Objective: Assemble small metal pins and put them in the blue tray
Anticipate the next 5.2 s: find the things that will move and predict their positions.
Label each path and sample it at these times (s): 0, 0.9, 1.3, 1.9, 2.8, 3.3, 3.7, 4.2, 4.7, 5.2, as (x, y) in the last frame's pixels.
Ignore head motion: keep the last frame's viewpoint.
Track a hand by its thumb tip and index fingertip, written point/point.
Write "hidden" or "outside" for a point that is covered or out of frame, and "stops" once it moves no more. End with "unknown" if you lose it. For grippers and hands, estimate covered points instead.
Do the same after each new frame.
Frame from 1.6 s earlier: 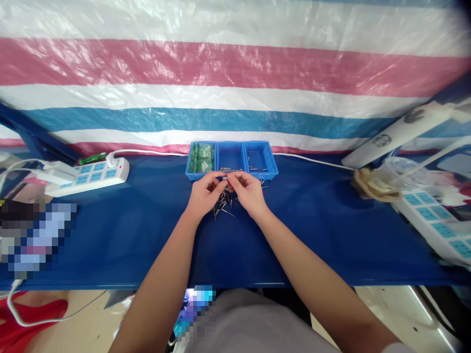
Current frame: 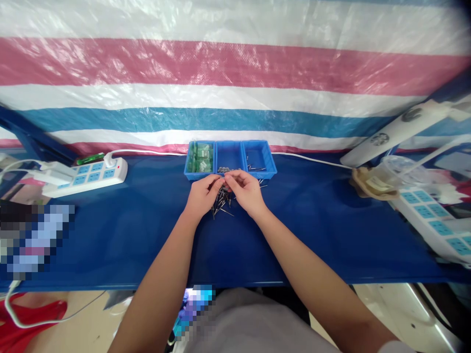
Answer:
small metal pin: (224, 177) (238, 165) hidden hidden hidden hidden hidden hidden hidden hidden
small metal pin: hidden hidden hidden hidden hidden hidden (235, 186) (227, 178) stops
left hand: (223, 181)/(224, 181) (219, 179)/(222, 173) (217, 182)/(221, 179) (217, 185)/(222, 181) (219, 180)/(222, 171) (216, 179)/(220, 173) (216, 180)/(221, 173) (224, 185)/(227, 180) (224, 185)/(226, 177) (222, 182)/(222, 174)
right hand: (225, 176)/(225, 176) (240, 166)/(236, 161) (237, 170)/(231, 166) (239, 174)/(230, 165) (241, 172)/(236, 171) (240, 183)/(241, 188) (236, 186)/(239, 191) (228, 178)/(231, 182) (226, 178)/(229, 175) (228, 174)/(228, 175)

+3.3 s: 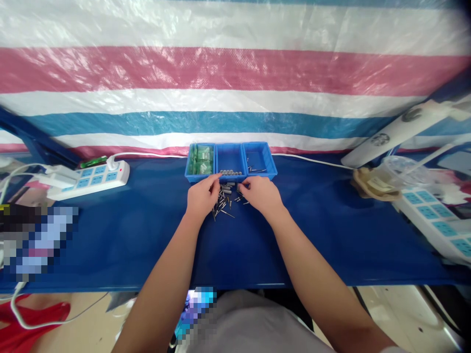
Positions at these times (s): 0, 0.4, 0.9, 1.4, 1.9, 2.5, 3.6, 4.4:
small metal pin: hidden (235, 187) (227, 180) stops
left hand: (217, 181)/(221, 175) (216, 182)/(221, 175) (224, 187)/(227, 182) (225, 187)/(226, 179) (223, 184)/(223, 176) (222, 183)/(222, 177) stops
right hand: (240, 184)/(241, 190) (236, 188)/(240, 192) (227, 180)/(231, 184) (226, 180)/(229, 177) (228, 176)/(228, 177) (230, 175)/(228, 175) (227, 176)/(226, 178) (227, 176)/(226, 180)

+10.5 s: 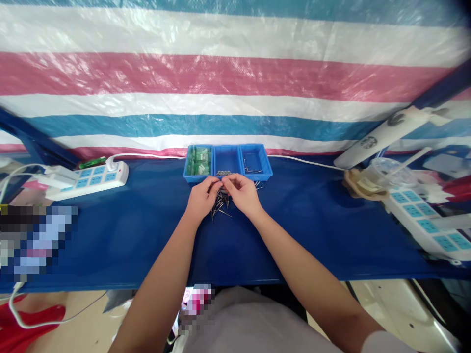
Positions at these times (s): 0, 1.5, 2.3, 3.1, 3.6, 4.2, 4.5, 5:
small metal pin: (221, 180) (220, 179) (220, 179) (234, 167) (233, 169) hidden hidden hidden
right hand: (222, 178)/(222, 181) (221, 182)/(218, 179) (222, 180)/(221, 178) (235, 168)/(232, 165) (235, 167)/(230, 166) (237, 169)/(229, 165) (236, 180)/(229, 180) (234, 187)/(230, 189)

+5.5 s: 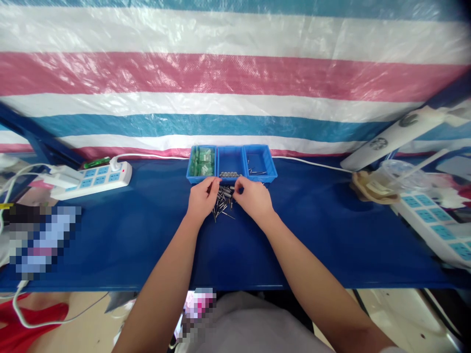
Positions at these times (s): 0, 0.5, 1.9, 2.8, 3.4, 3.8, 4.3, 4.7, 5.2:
small metal pin: (234, 191) (225, 183) stops
left hand: (218, 181)/(221, 180) (218, 184)/(224, 180) (224, 185)/(224, 184) stops
right hand: (238, 191)/(235, 191) (227, 187)/(234, 186) (225, 182)/(226, 180) stops

